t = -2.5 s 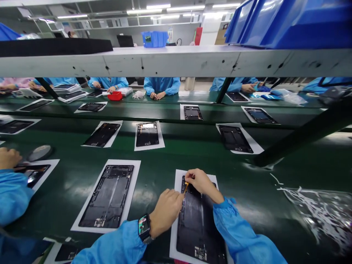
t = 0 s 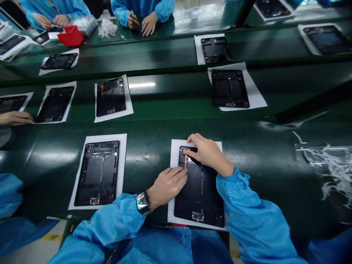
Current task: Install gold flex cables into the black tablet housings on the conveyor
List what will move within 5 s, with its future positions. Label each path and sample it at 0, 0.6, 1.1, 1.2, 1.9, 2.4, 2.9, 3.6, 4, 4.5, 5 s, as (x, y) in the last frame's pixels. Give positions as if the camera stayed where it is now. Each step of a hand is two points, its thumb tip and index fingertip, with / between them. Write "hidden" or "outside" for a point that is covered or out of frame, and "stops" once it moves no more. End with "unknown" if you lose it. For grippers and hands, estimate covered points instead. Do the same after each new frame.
black tablet housing on white sheet: (200, 186) (200, 186) (200, 186) (200, 186) (200, 186) (200, 186) (200, 186) (200, 186) (200, 186) (193, 176) hidden
gold flex cable: (186, 163) (186, 164) (185, 167) (184, 167) (182, 166) (181, 166) (182, 165) (181, 165) (182, 170) (181, 161) hidden
gold flex cable: hidden hidden hidden hidden hidden hidden hidden (267, 175) (267, 175) (264, 164) (261, 155)
left hand: (184, 180)/(187, 176) (184, 180)/(188, 174) (182, 191)/(185, 181) (182, 191)/(184, 180) (179, 186)/(183, 167) (180, 186)/(181, 168) (180, 185)/(182, 168) (179, 186)/(182, 169) (182, 165)/(183, 155) (181, 137)/(181, 139) unknown
right hand: (186, 151)/(189, 143) (186, 151)/(189, 144) (205, 155)/(196, 154) (207, 166)/(199, 165) (183, 183)/(178, 184) (184, 185)/(179, 182) (179, 182)/(176, 182) (180, 182)/(177, 181) (211, 170)/(207, 171) (263, 153)/(263, 152) (267, 152)/(265, 156)

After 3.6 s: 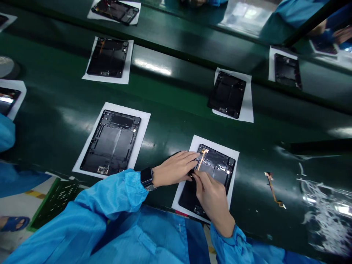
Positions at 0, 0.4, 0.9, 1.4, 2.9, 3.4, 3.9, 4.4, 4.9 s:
black tablet housing on white sheet: (207, 182) (207, 182) (202, 173) hidden (135, 54) stops
gold flex cable: (201, 161) (201, 166) (198, 156) hidden (129, 43) stops
black tablet housing on white sheet: (227, 94) (227, 94) (227, 94) (227, 94) hidden (203, 172) stops
gold flex cable: (273, 191) (273, 191) (270, 181) (267, 173) (308, 186) (254, 182) (229, 176) (213, 164) (203, 147)
left hand: (191, 179)/(201, 165) (202, 161)/(206, 153) (204, 134)/(203, 136) unknown
right hand: (197, 176)/(192, 174) (234, 174)/(227, 173) (273, 172)/(271, 171) (275, 172)/(270, 175) (320, 193)/(308, 186) (261, 193)/(260, 192) (233, 169)/(228, 166) (217, 153)/(215, 155) (203, 137)/(202, 137)

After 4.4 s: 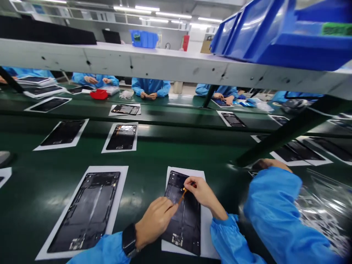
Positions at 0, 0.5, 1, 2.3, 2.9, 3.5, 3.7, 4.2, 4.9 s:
gold flex cable: (183, 195) (174, 183) (173, 183) (174, 183) (173, 183) (173, 180) (172, 182) (170, 183) (168, 184)
left hand: (174, 211)/(179, 207) (174, 194)/(174, 197) (172, 193)/(172, 195) (171, 197)/(173, 196) (172, 199)/(173, 196) (169, 203)/(174, 196) (168, 204)/(174, 194) (167, 206)/(168, 184) (168, 206)/(167, 184)
right hand: (185, 185)/(184, 187) (175, 174)/(173, 174) (174, 177)/(177, 172) (174, 175)/(178, 172) (174, 175)/(178, 172) (181, 174)/(179, 177) (179, 180)/(183, 183) (172, 197)/(169, 198) (170, 199)/(168, 199)

